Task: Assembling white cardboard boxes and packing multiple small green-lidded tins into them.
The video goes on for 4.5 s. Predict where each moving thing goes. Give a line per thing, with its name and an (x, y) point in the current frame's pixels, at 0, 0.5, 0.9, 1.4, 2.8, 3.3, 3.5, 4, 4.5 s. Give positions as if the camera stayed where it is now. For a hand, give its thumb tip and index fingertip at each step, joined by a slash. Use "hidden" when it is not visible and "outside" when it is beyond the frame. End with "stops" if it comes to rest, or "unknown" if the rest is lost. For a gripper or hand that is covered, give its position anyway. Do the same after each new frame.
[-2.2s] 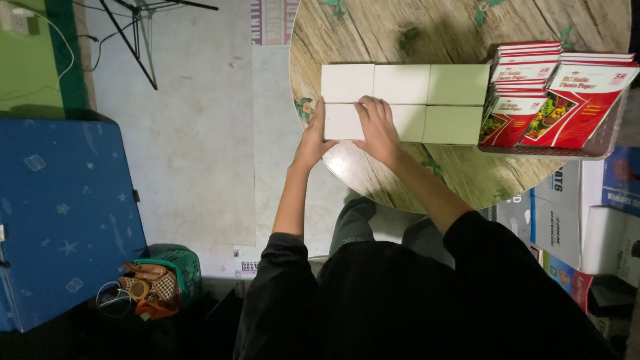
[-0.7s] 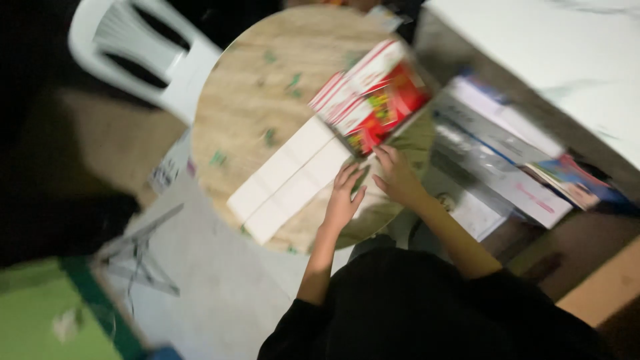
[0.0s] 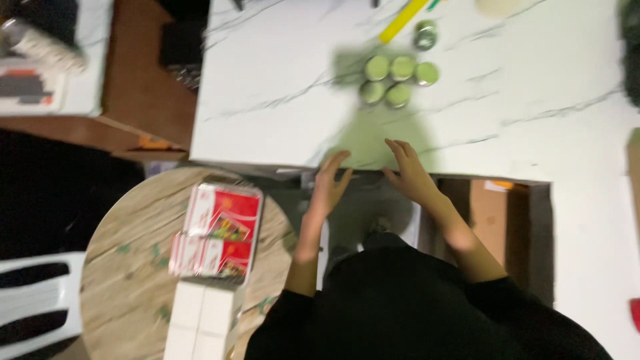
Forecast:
green-lidded tin stack: (377, 68) (377, 68) outside outside (394, 14) (407, 18) (411, 19) (412, 18) (409, 12)
green-lidded tin stack: (372, 92) (372, 92) (360, 19) (361, 18) (395, 37) (410, 41) (415, 42) (413, 44) (408, 41)
green-lidded tin stack: (398, 95) (398, 95) (382, 20) (384, 16) (426, 32) (442, 37) (443, 38) (441, 41) (438, 35)
left hand: (350, 171)/(346, 153) (368, 66)/(354, 30) (375, 49)/(366, 15) (376, 44)/(366, 11) (408, 45)/(396, 12) (422, 42)/(409, 10) (427, 41)/(415, 10) (425, 36)/(412, 5) (363, 16)/outside
right hand: (385, 170)/(388, 139) (373, 89)/(381, 55) (376, 64)/(379, 44) (378, 59)/(385, 35) (415, 57)/(424, 33) (428, 57)/(441, 34) (428, 57)/(441, 33) (425, 56)/(447, 28) (389, 59)/(389, 31)

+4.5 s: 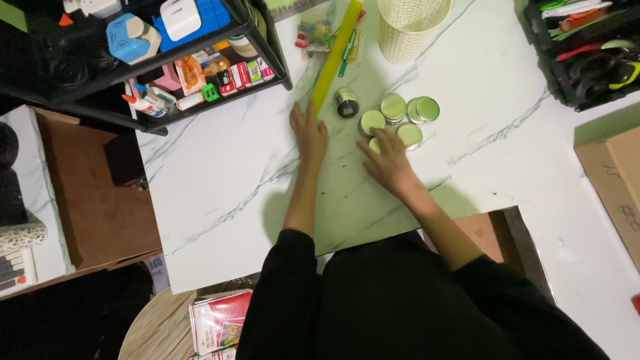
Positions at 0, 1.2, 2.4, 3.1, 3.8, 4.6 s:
yellow ruler: (335, 58) (339, 41) outside outside outside hidden
cream perforated basket: (411, 26) (411, 26) outside outside (389, 5) (389, 5)
left hand: (322, 123)/(310, 100) (315, 94)/(312, 90) (411, 24)/(398, 6) outside (399, 21)/outside (324, 129)/(310, 106)
right hand: (366, 163)/(359, 141) (357, 152)/(351, 126) outside outside (433, 5)/outside (382, 120)/(385, 95)

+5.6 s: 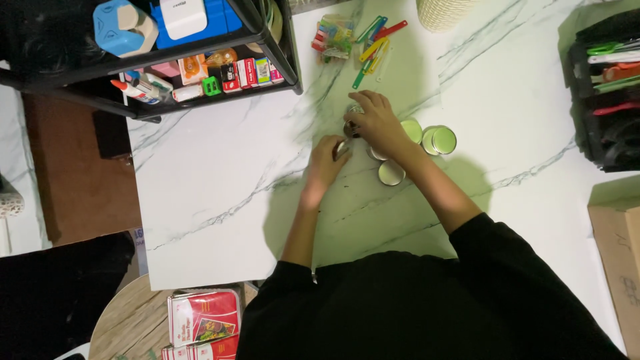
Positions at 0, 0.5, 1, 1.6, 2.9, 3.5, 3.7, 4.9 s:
stack of small dark-labelled tins: (352, 122) (359, 117) (359, 116) (395, 100) (436, 105) stops
green-lidded tin stack: (378, 151) (378, 151) (378, 151) (378, 151) (390, 143) (388, 148) (390, 148) (422, 176)
green-lidded tin stack: (439, 140) (439, 140) (439, 140) (439, 140) (444, 140) (441, 146) (444, 147) (486, 181)
green-lidded tin stack: (391, 173) (391, 173) (391, 173) (391, 173) (391, 173) (391, 173) (391, 173) (403, 181)
green-lidded tin stack: (418, 166) (418, 166) (418, 166) (418, 166) (418, 166) (418, 166) (418, 166) (441, 200)
left hand: (350, 155)/(344, 140) (355, 130)/(350, 118) (359, 130)/(348, 102) (398, 112)/(395, 87) (404, 136)/(408, 110) (391, 171)/(387, 136) (391, 165)/(383, 138) (428, 213)/(423, 188)
right hand: (357, 132)/(347, 119) (371, 126)/(361, 103) (371, 126)/(364, 100) (411, 108)/(409, 84) (453, 161)/(457, 130) (446, 163)/(442, 132) (451, 166)/(450, 138) (447, 222)/(451, 199)

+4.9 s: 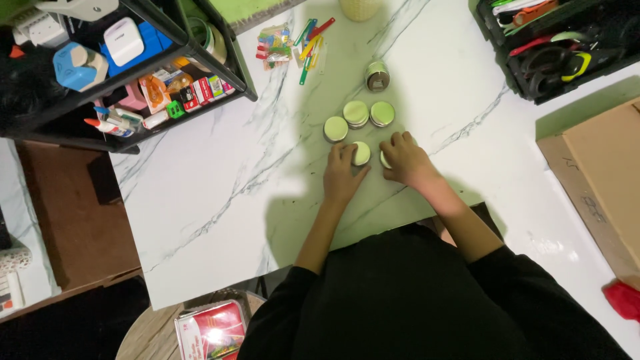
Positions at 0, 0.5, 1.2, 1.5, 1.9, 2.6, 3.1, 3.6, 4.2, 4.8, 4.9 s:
green-lidded tin stack: (336, 128) (336, 128) (336, 128) (336, 128) (349, 134) (349, 147) (351, 159) (357, 168) (358, 170) (374, 168) (386, 163)
green-lidded tin stack: (358, 153) (365, 163) (357, 167) (336, 137) (345, 131) (348, 143) (349, 154) (354, 159) (356, 161) (372, 160) (383, 156)
green-lidded tin stack: (389, 157) (400, 152) (412, 151) stops
left hand: (368, 169)/(355, 146) (373, 174)/(364, 150) (364, 178)/(353, 153) (348, 147)/(333, 131) (353, 145)/(341, 126) (350, 160)/(344, 133) (353, 167)/(346, 142) (363, 184)/(348, 145) (361, 180)/(350, 149) (368, 183)/(364, 148) (373, 182)/(371, 146)
right hand: (389, 172)/(385, 150) (402, 164)/(397, 144) (379, 167)/(368, 140) (375, 171)/(364, 146) (372, 169)/(365, 150) (350, 158)/(352, 138) (347, 172)/(352, 146) (355, 177)/(353, 147) (360, 183)/(355, 146) (373, 180)/(377, 152) (383, 178)/(391, 150)

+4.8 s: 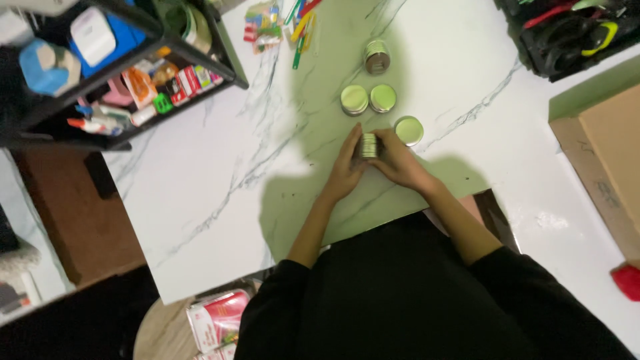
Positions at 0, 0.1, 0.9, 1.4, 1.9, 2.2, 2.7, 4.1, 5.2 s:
green-lidded tin stack: (369, 149) (383, 144) (489, 135) (466, 157) (475, 149) (552, 135) outside outside outside
green-lidded tin stack: (354, 99) (354, 99) (409, 95) (407, 138) (409, 148) (470, 139) outside outside outside
green-lidded tin stack: (369, 140) (381, 135) (459, 127) (437, 148) (447, 141) (516, 127) outside outside outside
left hand: (365, 165)/(360, 128) (370, 163)/(367, 126) (406, 112)/(401, 69) (403, 155)/(397, 123) (415, 160)/(401, 139) (472, 146)/(463, 135) outside/(635, 123) outside outside
right hand: (370, 162)/(373, 132) (380, 159)/(387, 129) (472, 141)/(466, 117) (452, 159)/(440, 138) (461, 152)/(451, 132) (519, 140)/(534, 109) outside outside (601, 153)/outside

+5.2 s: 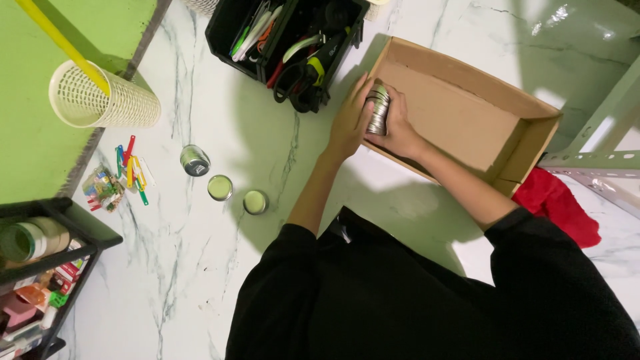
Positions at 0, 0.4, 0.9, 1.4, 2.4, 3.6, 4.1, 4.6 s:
green-lidded tin stack: (377, 112) (374, 113) (376, 113) (375, 119) (394, 81) (397, 71) stops
green-lidded tin stack: (379, 96) (379, 100) (380, 104) (378, 106) (398, 69) (399, 61) stops
green-lidded tin stack: (376, 124) (372, 121) (373, 121) (371, 129) (388, 92) hidden hidden hidden
left hand: (373, 103)/(373, 79) (380, 115)/(378, 81) (382, 127)/(378, 87) (372, 116)/(381, 85) (373, 130)/(377, 79) (389, 96)/(399, 58) (388, 105)/(399, 60) (385, 107)/(395, 61)
right hand: (364, 135)/(385, 83) (370, 135)/(385, 79) (377, 143)/(382, 87) (376, 144)/(382, 90) (379, 105)/(403, 63) (380, 108)/(414, 58) (381, 108)/(413, 59) (382, 109)/(409, 56)

